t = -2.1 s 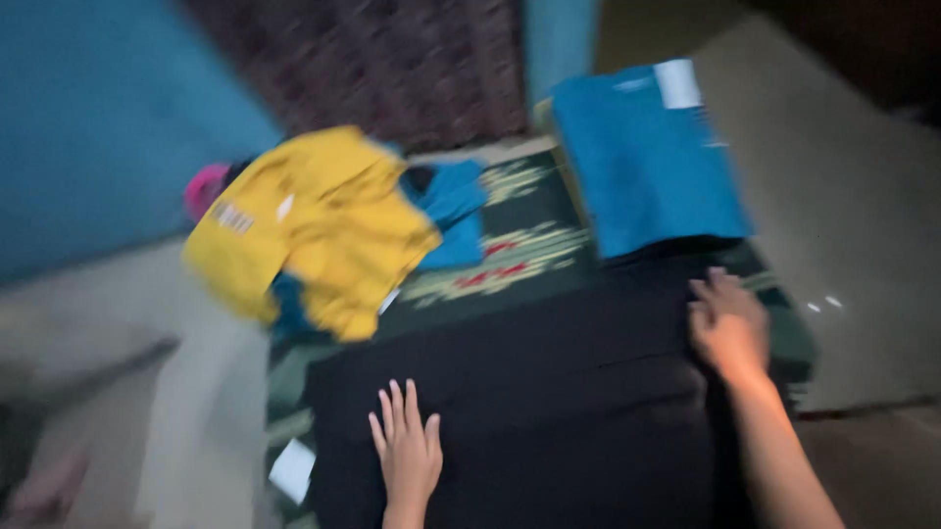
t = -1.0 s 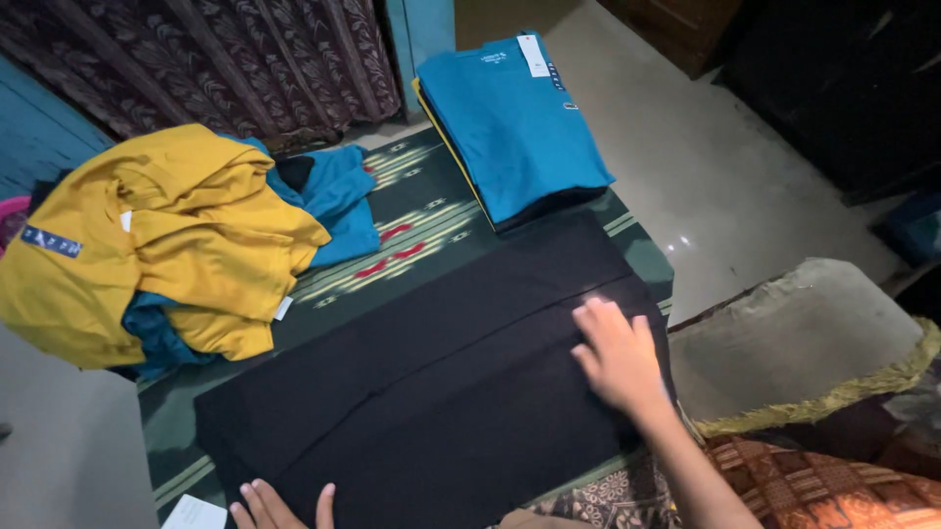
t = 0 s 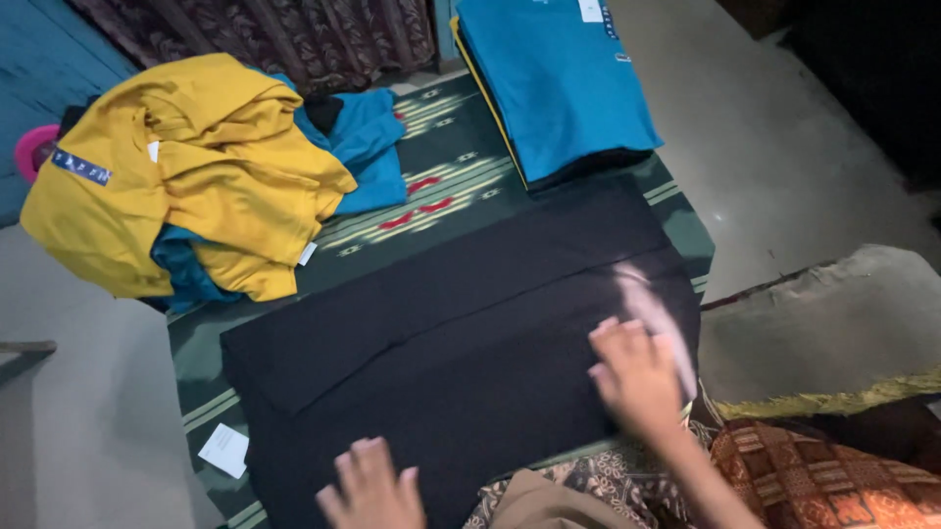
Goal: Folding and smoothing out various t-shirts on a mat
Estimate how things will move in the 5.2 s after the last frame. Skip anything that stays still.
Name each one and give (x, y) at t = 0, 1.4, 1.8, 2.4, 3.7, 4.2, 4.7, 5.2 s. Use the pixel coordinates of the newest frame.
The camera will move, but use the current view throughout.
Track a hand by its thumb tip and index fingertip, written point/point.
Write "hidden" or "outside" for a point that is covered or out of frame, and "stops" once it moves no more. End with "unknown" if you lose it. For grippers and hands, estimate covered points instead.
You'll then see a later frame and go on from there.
black H&M t-shirt: (459, 357) (491, 385) (487, 377) (482, 313) (476, 307) (481, 312) stops
left hand: (410, 473)/(377, 440) outside outside (288, 391)/(287, 413) (305, 471)/(291, 487) (298, 449)/(284, 444) (308, 394)/(300, 405) (290, 351)/(291, 357)
right hand: (596, 371)/(593, 339) (759, 389)/(759, 374) (774, 292)/(778, 283) (672, 233)/(683, 217) (443, 365)/(432, 343) (472, 347)/(458, 325) (431, 362)/(418, 352) (430, 359)/(430, 354)

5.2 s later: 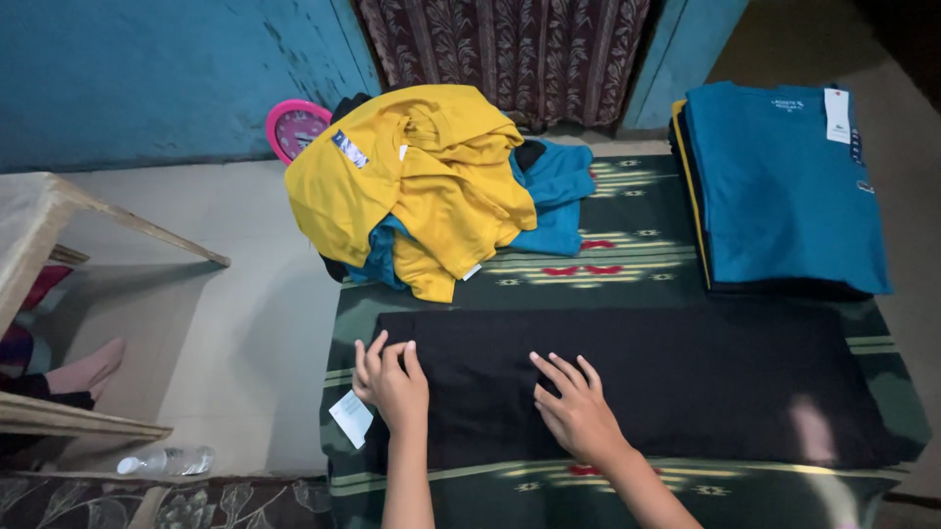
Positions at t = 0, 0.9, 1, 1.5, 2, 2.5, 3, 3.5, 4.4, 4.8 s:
left hand: (413, 347)/(410, 353) (463, 392)/(447, 359) (458, 392)/(442, 357) (462, 393)/(428, 350) (465, 401)/(422, 351) (448, 397)/(424, 356) (463, 477)/(440, 401) (394, 453)/(424, 405) (394, 461)/(411, 418) (408, 482)/(399, 426)
right hand: (539, 406)/(539, 401) (469, 400)/(456, 368) (468, 404)/(459, 366) (472, 404)/(468, 359) (560, 431)/(549, 385) (777, 398)/(780, 361) (741, 464)/(768, 393) (800, 438)/(784, 383) (654, 428)/(644, 381) (718, 369)/(715, 331)

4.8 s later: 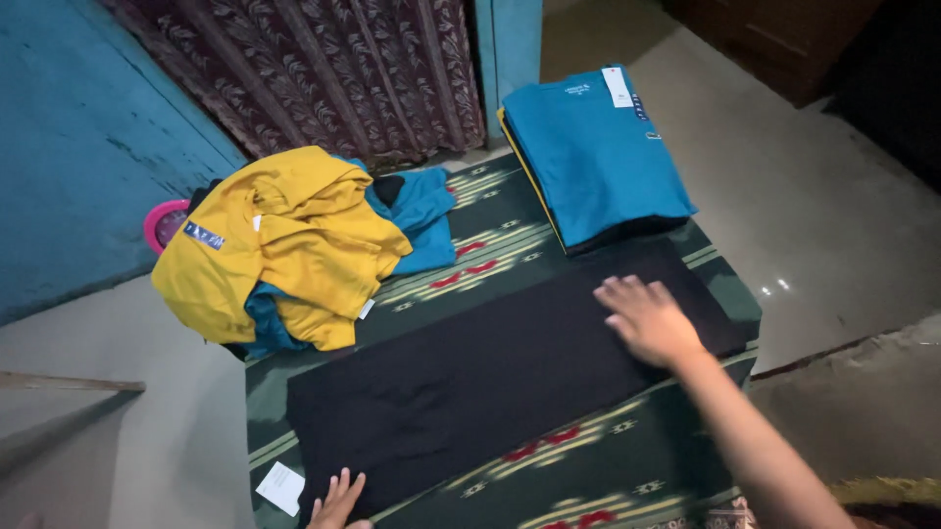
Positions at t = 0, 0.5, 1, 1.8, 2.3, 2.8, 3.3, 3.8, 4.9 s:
black H&M t-shirt: (507, 375) (507, 375) (531, 360) (490, 398) (458, 400) (438, 407) (431, 404) (426, 401) (420, 404)
left hand: (383, 520)/(366, 471) (487, 377)/(457, 346) (482, 388)/(448, 356) (489, 390)/(477, 368) (463, 374)/(450, 367) (438, 386)/(435, 382) (341, 421)/(329, 409) (323, 417)/(314, 404) (452, 350)/(438, 329)
right hand: (610, 319)/(601, 289) (669, 288)/(671, 263) (689, 281)/(708, 287) (604, 326)/(620, 301) (472, 395)/(460, 356) (548, 379)/(542, 342) (554, 385)/(548, 351) (522, 458)/(502, 389) (539, 447)/(507, 411)

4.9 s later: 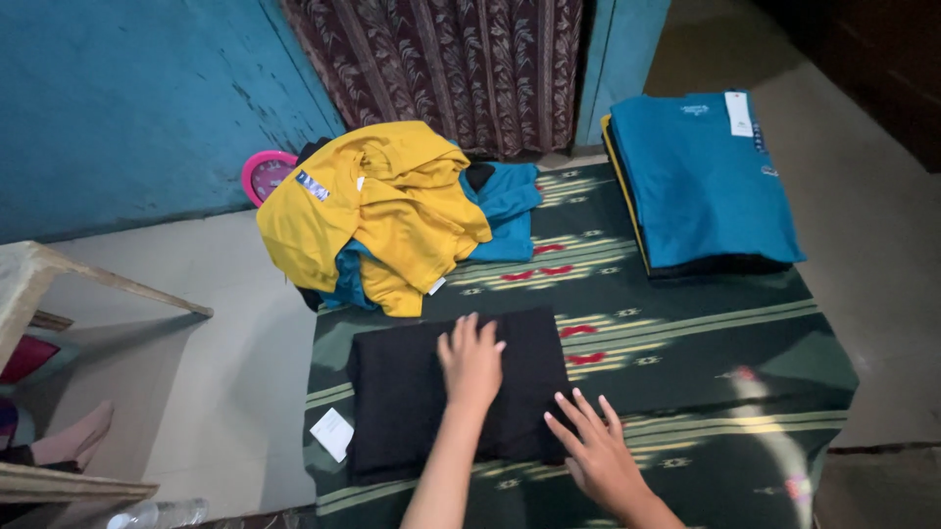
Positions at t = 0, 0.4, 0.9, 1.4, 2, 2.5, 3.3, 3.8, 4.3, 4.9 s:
black H&M t-shirt: (459, 394) (457, 398) (484, 365) (532, 342) (527, 355) stops
left hand: (499, 347)/(489, 324) (544, 308)/(531, 315) (538, 262)/(534, 265) (595, 284)/(593, 267) (528, 314)/(516, 287) (481, 316)/(474, 291) (484, 321)/(478, 302) (486, 429)/(477, 381) (450, 434)/(464, 396) (446, 423)/(459, 388)
right hand: (572, 459)/(546, 417) (574, 460)/(555, 420) (599, 406)/(602, 399) (661, 403)/(645, 379) (577, 304)/(592, 274) (566, 311)/(571, 281) (573, 336)/(565, 309) (625, 417)/(616, 375) (665, 418)/(631, 382) (658, 418)/(633, 385)

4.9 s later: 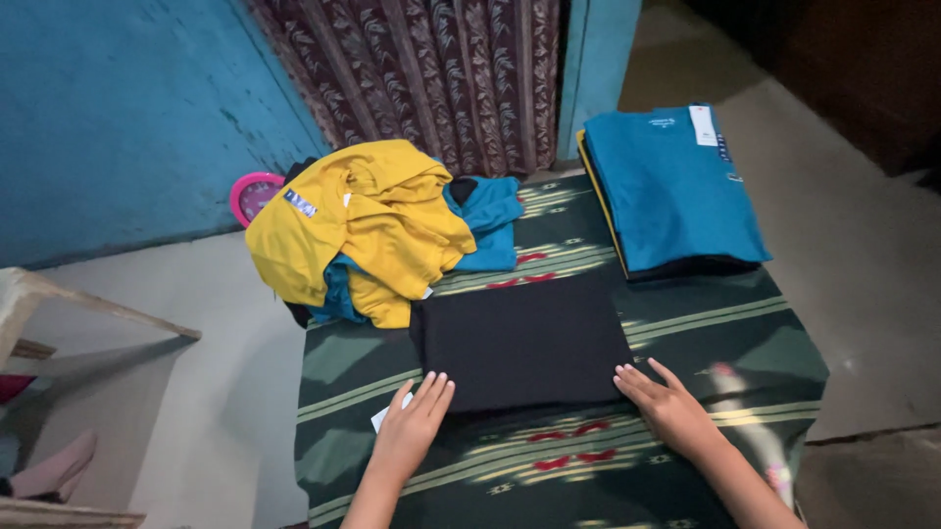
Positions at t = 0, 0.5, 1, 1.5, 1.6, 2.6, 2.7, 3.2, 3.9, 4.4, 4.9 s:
black H&M t-shirt: (522, 350) (522, 350) (522, 350) (522, 350) (522, 350) (522, 350) (522, 350) (522, 350) (503, 341) (504, 351) (501, 359)
left hand: (438, 417)/(450, 383) (430, 414)/(448, 383) (534, 364)/(536, 329) (482, 362)/(464, 333) (472, 362)/(450, 334) (455, 361)/(435, 337) (455, 364)/(432, 338) (565, 316)/(550, 289) (586, 277)/(581, 265) (566, 269)/(562, 262) (465, 281)/(464, 276)
right hand: (643, 407)/(618, 376) (637, 405)/(619, 377) (575, 342)/(565, 313) (560, 349)/(562, 316) (560, 349)/(562, 316) (572, 348)/(587, 319) (575, 354)/(597, 318) (571, 354)/(597, 317) (580, 350)/(617, 323) (588, 355)/(613, 346) (598, 345)/(606, 328)

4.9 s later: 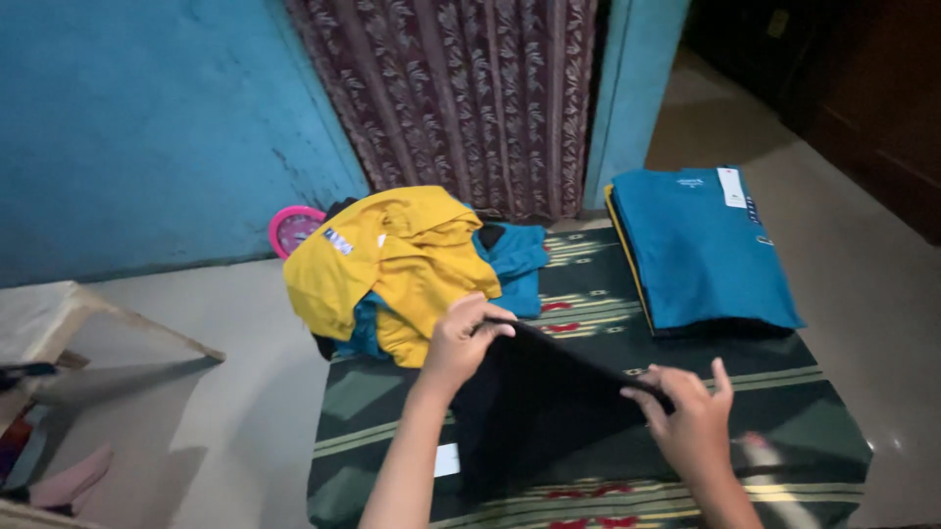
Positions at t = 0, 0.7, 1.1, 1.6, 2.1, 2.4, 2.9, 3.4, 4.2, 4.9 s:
black H&M t-shirt: (537, 408) (528, 399) (544, 289) (552, 404) stops
left hand: (507, 328)/(507, 324) (453, 281)/(438, 273) (431, 341)/(439, 339) (492, 525)/(499, 522) (502, 527)/(502, 525) (534, 450)/(520, 416) (533, 354)/(501, 334) (520, 330)/(486, 312) (515, 329)/(487, 313) (550, 398)/(520, 367)
right hand: (634, 401)/(642, 385) (619, 284)/(622, 285) (707, 284)/(680, 293) (649, 507)/(635, 489) (656, 514)/(635, 506) (586, 443)/(595, 405) (550, 362)/(577, 335) (545, 331)/(574, 306) stops

